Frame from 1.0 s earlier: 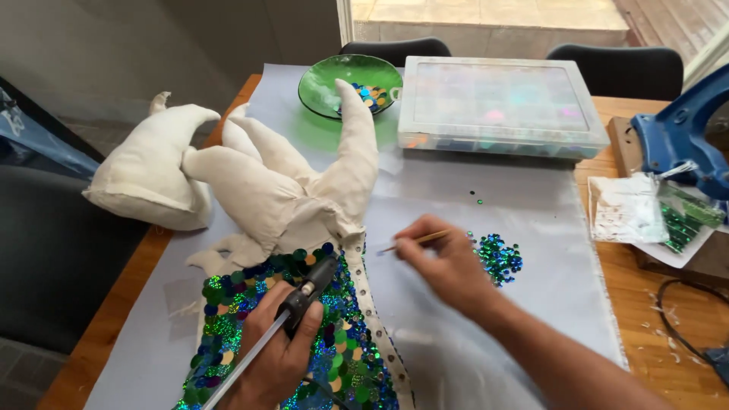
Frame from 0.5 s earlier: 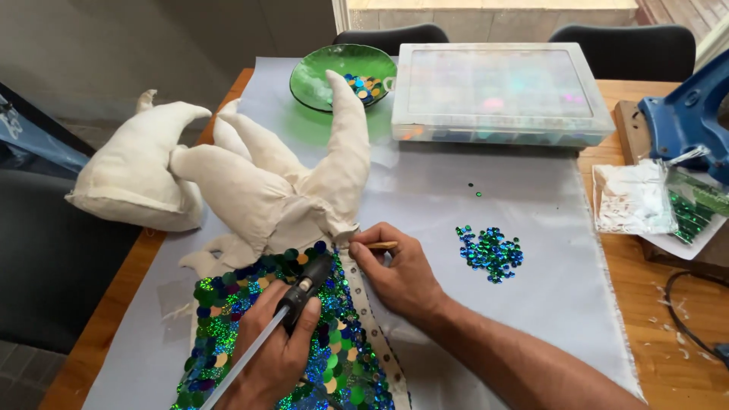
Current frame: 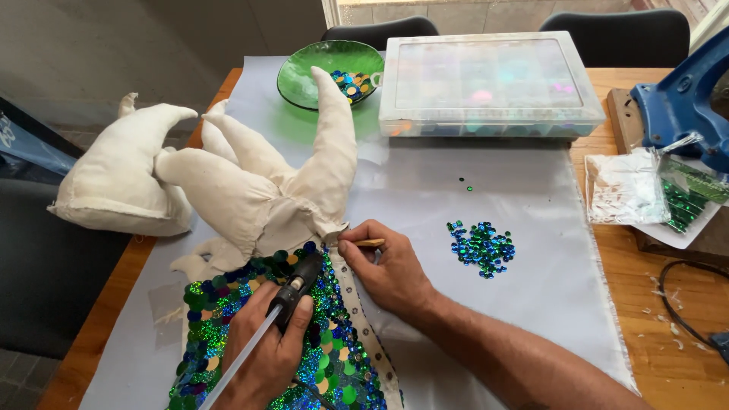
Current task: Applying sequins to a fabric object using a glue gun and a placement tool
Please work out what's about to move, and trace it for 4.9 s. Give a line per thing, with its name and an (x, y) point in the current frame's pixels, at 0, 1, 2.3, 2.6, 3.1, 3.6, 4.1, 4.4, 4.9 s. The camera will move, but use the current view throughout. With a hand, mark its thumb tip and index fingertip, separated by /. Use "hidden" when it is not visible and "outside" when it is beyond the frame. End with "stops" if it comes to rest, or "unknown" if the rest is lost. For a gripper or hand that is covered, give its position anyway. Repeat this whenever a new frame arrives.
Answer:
black hot glue gun: (293, 290) (275, 296) (272, 300) (261, 302) (260, 302) (263, 301) (273, 302) stops
wooden-handled sequin placement tool: (363, 244) (361, 249) (363, 240) (354, 241) (359, 245) (372, 241) (485, 189) (490, 205) (484, 208)
left hand: (307, 297)/(296, 315) (288, 304)/(293, 313) (283, 312)/(299, 311) (273, 310)/(291, 309) (271, 310)/(288, 309) (275, 310)/(290, 313) (286, 312)/(295, 312) stops
right hand: (342, 244)/(341, 245) (336, 250)/(333, 249) (343, 256)/(346, 236) (319, 255)/(337, 238) (327, 255)/(341, 241) (356, 237)/(349, 232) (462, 188)/(462, 196) (477, 202)/(476, 215) (473, 203)/(474, 213)

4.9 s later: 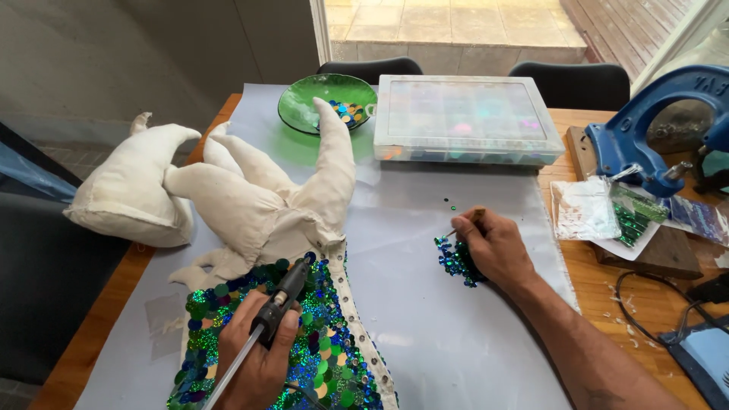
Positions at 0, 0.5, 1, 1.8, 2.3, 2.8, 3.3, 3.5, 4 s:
black hot glue gun: (279, 304) (291, 300) (298, 298) (282, 300) (275, 300) (266, 301) (365, 340) (424, 331) (449, 313)
wooden-handled sequin placement tool: (467, 223) (375, 243) (362, 253) (350, 259) (357, 261) (399, 237) (478, 206) (517, 191) hidden
left hand: (292, 310)/(298, 314) (303, 306)/(295, 325) (312, 304)/(295, 322) (297, 308)/(290, 313) (291, 308)/(286, 315) (281, 308)/(282, 307) (380, 342)/(359, 345) (426, 341)/(407, 344) (462, 361)/(411, 296)
right hand: (458, 219)/(458, 228) (365, 242)/(361, 248) (346, 255)/(342, 252) (331, 261)/(327, 254) (336, 267)/(329, 257) (387, 231)/(378, 239) (459, 196)/(446, 197) (492, 185)/(478, 183) (435, 306)/(458, 283)

